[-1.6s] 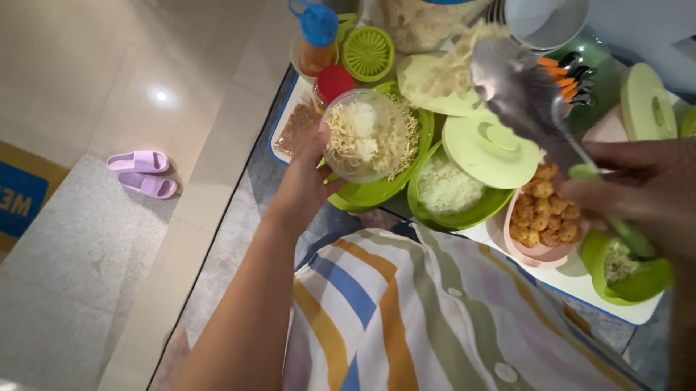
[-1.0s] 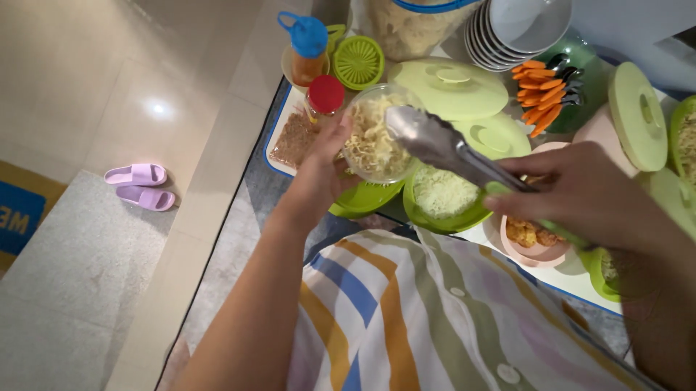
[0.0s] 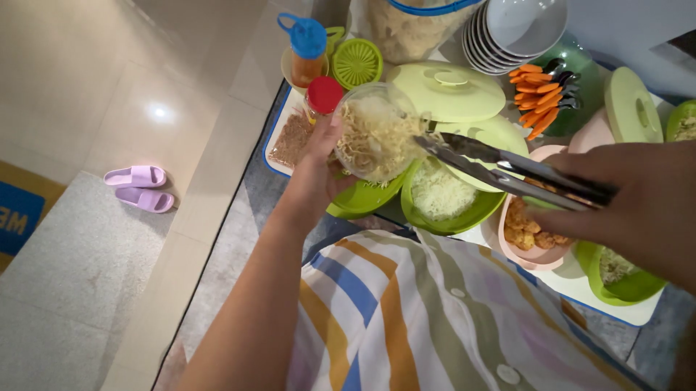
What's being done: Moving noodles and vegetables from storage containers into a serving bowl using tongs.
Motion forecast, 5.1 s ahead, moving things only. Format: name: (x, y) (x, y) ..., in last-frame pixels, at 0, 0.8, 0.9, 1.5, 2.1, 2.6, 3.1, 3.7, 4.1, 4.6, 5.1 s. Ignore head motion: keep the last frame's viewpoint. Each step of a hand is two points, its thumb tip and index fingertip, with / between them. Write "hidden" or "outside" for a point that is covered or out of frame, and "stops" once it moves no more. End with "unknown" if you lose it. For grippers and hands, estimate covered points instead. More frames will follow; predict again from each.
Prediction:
clear plastic bowl: (376, 133) (379, 132) (380, 130) (377, 134) (379, 123) (370, 119) (373, 125) (376, 130) (369, 128) (351, 130) (343, 146)
metal tongs with green grips: (511, 174) (502, 161) (501, 161) (506, 168) (497, 159) (522, 147) (509, 137) (499, 147) (506, 131) (497, 125) (432, 150)
left hand: (335, 120)/(346, 107) (336, 122)/(348, 108) (339, 118)/(351, 107) (332, 112)/(357, 114) (329, 99)/(358, 111) (317, 96)/(347, 101) (334, 99)/(348, 91) (336, 101)/(355, 93) (325, 103)/(344, 96) (308, 115)/(317, 99) (300, 133)/(310, 117)
right hand: (542, 220)/(538, 183) (524, 196)/(528, 128) (524, 199)/(527, 142) (540, 207)/(536, 138) (525, 188)/(516, 123) (563, 179)/(565, 115) (541, 160)/(557, 101) (529, 172)/(528, 110) (540, 163)/(556, 92) (510, 170)/(534, 125) (442, 175)/(459, 158)

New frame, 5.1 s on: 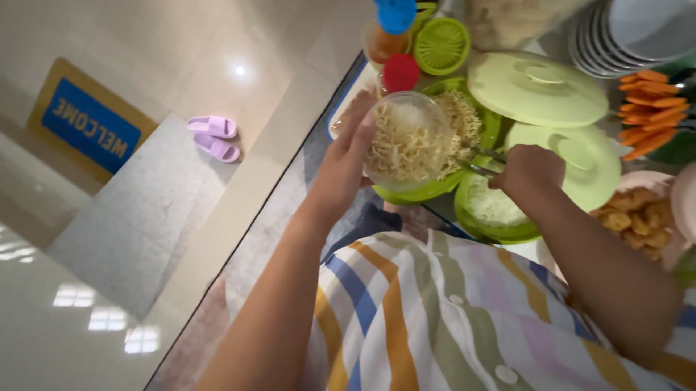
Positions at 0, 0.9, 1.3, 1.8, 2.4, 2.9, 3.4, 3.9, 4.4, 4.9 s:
clear plastic bowl: (406, 141) (408, 137) (412, 134) (421, 129) (429, 126) (432, 130) (441, 128) (442, 121) (449, 128) (448, 124)
metal tongs with green grips: (485, 161) (535, 150) (608, 140) (551, 177) (576, 177) (549, 187) (596, 193) (615, 191) (602, 173) (603, 182)
left hand: (367, 121)/(375, 105) (366, 116)/(366, 98) (370, 110)/(376, 94) (379, 105)/(385, 90) (384, 105)/(388, 93) (397, 107)/(405, 92) (400, 103)/(407, 89) (395, 98)/(397, 86) (409, 104)/(420, 88) (402, 105)/(416, 93)
right hand: (491, 188)/(514, 174) (543, 188)/(568, 163) (621, 196)/(628, 155) (579, 231)/(596, 184) (608, 239)/(613, 192) (568, 238)/(596, 171) (612, 248)/(612, 184) (630, 250)/(635, 186) (620, 232)/(629, 173) (623, 236)/(626, 180)

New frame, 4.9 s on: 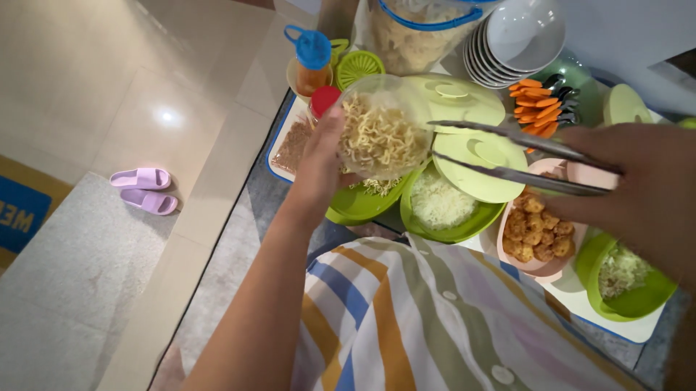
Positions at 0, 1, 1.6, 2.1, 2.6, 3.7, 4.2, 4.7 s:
clear plastic bowl: (383, 127) (389, 136) (393, 133) (392, 130) (396, 134) (370, 145) (379, 147) (366, 146)
metal tongs with green grips: (520, 159) (534, 170) (511, 167) (515, 165) (576, 133) hidden (477, 154) (529, 142)
left hand: (335, 115)/(350, 103) (348, 116)/(361, 104) (353, 114)/(365, 98) (349, 111)/(360, 95) (349, 116)/(363, 102) (329, 129)/(339, 115) (347, 128)/(357, 110) (331, 128)/(338, 111)
right hand: (544, 204)/(538, 154) (558, 207)/(557, 154) (546, 214)/(538, 150) (541, 211)/(544, 141) (605, 199)/(605, 140) unknown

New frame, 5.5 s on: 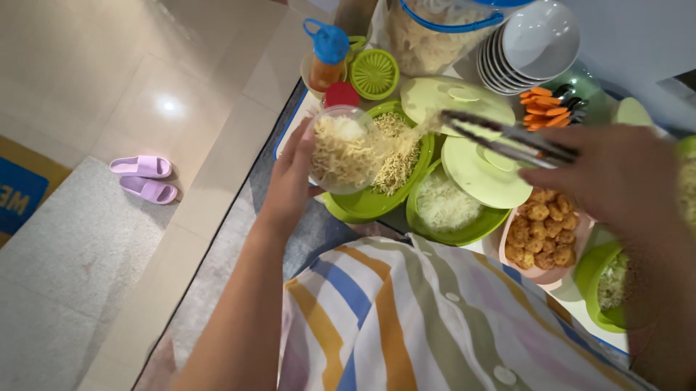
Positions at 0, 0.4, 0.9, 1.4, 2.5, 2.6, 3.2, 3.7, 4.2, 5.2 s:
clear plastic bowl: (345, 150) (361, 152) (361, 148) (382, 151) (389, 137) (391, 136) (364, 135) (380, 138) (387, 144) (434, 147)
metal tongs with green grips: (511, 139) (444, 163) (460, 158) (481, 157) (505, 179) (489, 179) (504, 135) (422, 189) (427, 190) (419, 213)
left hand: (306, 136)/(310, 119) (320, 130)/(330, 116) (318, 128)/(328, 114) (354, 122)/(365, 111) (345, 105)/(366, 100) (348, 104)/(371, 98) (324, 116)/(336, 110) (334, 121)/(340, 111) (344, 124)/(350, 117) (401, 124)/(403, 112)
right hand: (522, 178)/(533, 137) (459, 189)/(463, 162) (478, 192)/(488, 151) (506, 188)/(514, 130) (535, 203)/(533, 151) (526, 208)/(528, 150) (496, 184)/(524, 145) (420, 218)/(447, 191) (422, 214)/(445, 169) (469, 170)/(468, 165)

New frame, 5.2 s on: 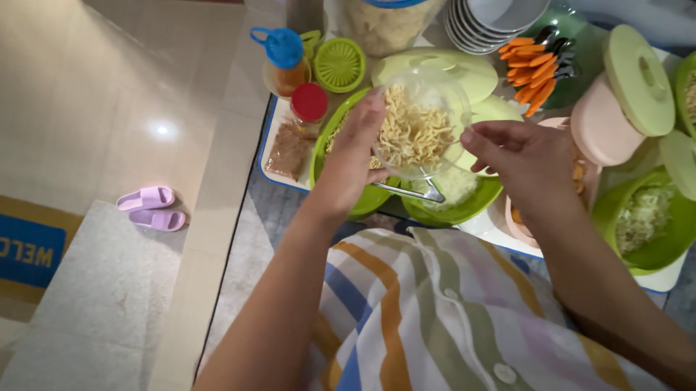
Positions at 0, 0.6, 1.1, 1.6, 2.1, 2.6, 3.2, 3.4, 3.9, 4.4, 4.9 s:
clear plastic bowl: (420, 123) (435, 135) (444, 136) (466, 141) (499, 157) (593, 188) (643, 203) (642, 196) (603, 216) (547, 183) (523, 159)
left hand: (373, 106)/(383, 89) (393, 115)/(402, 101) (400, 111)/(413, 99) (422, 112)/(434, 103) (465, 123)/(466, 113) (551, 154)/(546, 147) (614, 170)/(584, 167) (608, 159)/(587, 166) (495, 199)/(489, 203) (394, 185)/(389, 184) (340, 170)/(346, 184)
right hand: (467, 140)/(467, 134) (465, 162)/(461, 140) (482, 197)/(481, 169) (509, 178)/(512, 152) (550, 186)/(551, 162) (668, 206)/(664, 178) (688, 230)/(662, 205) (684, 228)/(665, 199) (653, 241)/(633, 215) (594, 207)/(576, 181) (565, 185)/(553, 164)

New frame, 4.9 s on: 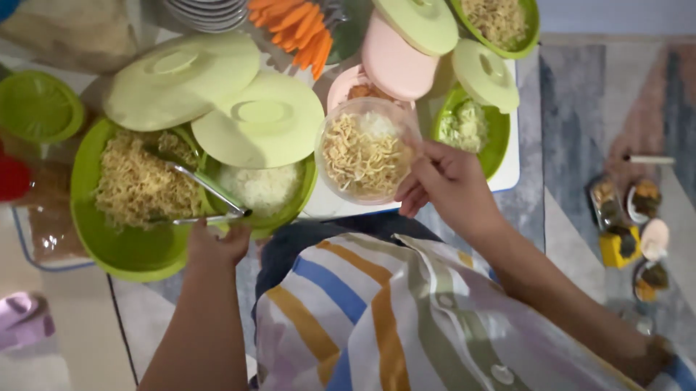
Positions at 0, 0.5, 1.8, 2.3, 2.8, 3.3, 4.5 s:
clear plastic bowl: (367, 151) (371, 158) (512, 136) (506, 138) (516, 131) stops
metal tongs with green grips: (201, 200) (201, 204) (527, 145) (549, 111) (566, 98) (509, 123) (484, 166)
left hand: (205, 214)/(224, 223) (230, 212)/(234, 210) (404, 177)/(408, 175) (428, 159)/(431, 160) (453, 155)/(445, 145) (449, 199)/(434, 174) (423, 201)/(432, 186)
right hand: (417, 163)/(399, 139) (417, 166)/(402, 144) (536, 155)/(523, 149) (524, 150)/(515, 151) (524, 151)/(514, 127) (483, 160)/(494, 130) (481, 171)/(482, 147)

